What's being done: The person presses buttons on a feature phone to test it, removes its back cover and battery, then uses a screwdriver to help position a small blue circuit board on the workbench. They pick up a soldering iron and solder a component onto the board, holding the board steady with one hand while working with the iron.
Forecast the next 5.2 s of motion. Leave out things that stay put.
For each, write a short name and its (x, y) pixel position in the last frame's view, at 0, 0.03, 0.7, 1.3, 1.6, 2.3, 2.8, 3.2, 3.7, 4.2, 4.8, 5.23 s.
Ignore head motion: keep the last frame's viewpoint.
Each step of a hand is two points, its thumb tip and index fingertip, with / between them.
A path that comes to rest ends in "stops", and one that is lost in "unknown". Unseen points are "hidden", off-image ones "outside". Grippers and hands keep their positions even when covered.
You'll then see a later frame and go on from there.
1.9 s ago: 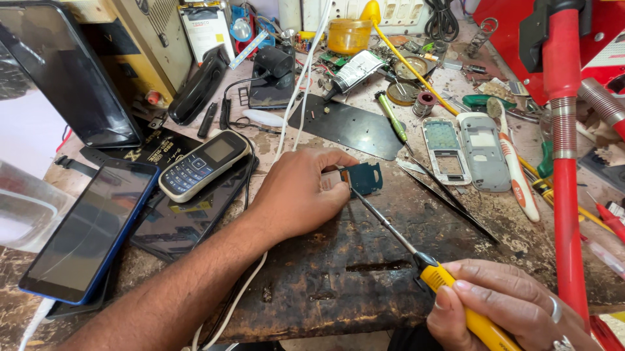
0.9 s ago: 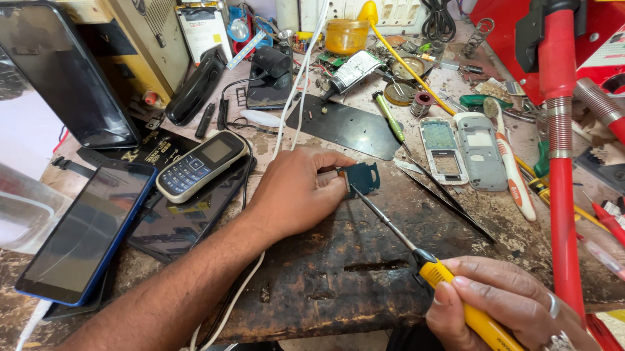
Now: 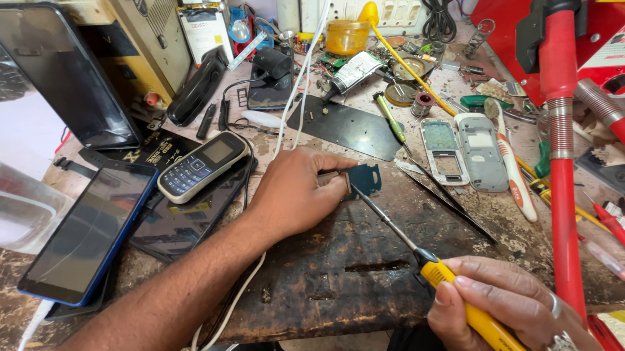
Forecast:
right hand: (440, 276)/(468, 281) (439, 278)/(467, 283) (436, 282)/(464, 282) (440, 274)/(470, 278) (433, 278)/(462, 280) (432, 276)/(463, 278) (433, 271)/(466, 278) (434, 270)/(467, 274) stops

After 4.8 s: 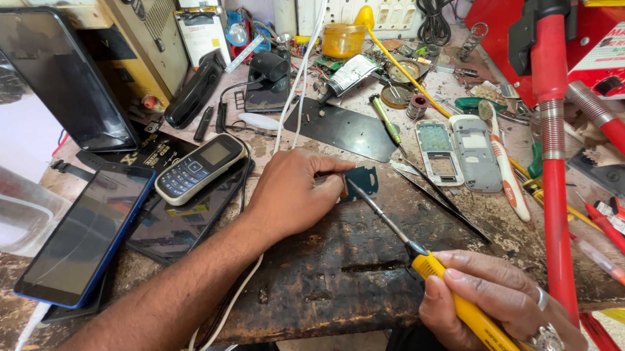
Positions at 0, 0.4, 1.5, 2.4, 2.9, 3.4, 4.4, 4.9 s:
yellow soldering iron: (429, 267) (429, 267) (431, 265) (429, 266) (436, 262) (435, 264) (458, 254) (499, 108)
left hand: (337, 180)/(350, 165) (337, 180)/(350, 165) (337, 178)/(350, 166) (336, 178)/(349, 167) (335, 178)/(348, 167) (335, 178)/(348, 167) (341, 190)/(343, 150) (351, 201)/(357, 146)
right hand: (428, 271)/(453, 276) (429, 273)/(458, 275) (433, 271)/(464, 270) (431, 270)/(461, 267) (439, 266)/(471, 265) (437, 267)/(468, 266) (466, 265)/(501, 267) (590, 105)/(598, 110)

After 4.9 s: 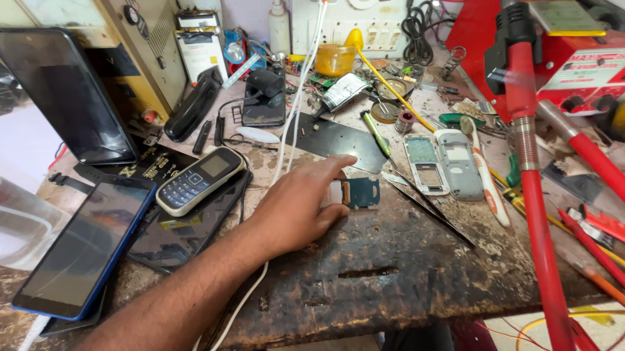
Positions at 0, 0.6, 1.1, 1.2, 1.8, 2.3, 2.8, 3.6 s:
yellow soldering iron: (479, 124) (508, 5) (480, 61) stops
small blue circuit board with attached display: (355, 192) (355, 190) (355, 190) (355, 190) (364, 181) (361, 191) (358, 200) (357, 201)
left hand: (344, 212)/(349, 159) (335, 212)/(346, 162) (340, 205)/(349, 151) (342, 206)/(351, 147) (335, 201)/(340, 148) (334, 208)/(333, 168) (357, 222)/(357, 144) (346, 190)/(343, 164)
right hand: (559, 122)/(566, 126) (481, 28)/(510, 28) (420, 134)/(456, 90) (379, 203)/(393, 123) (377, 204)/(371, 163) (379, 213)/(370, 173) (361, 222)/(364, 151) (386, 177)/(400, 178)

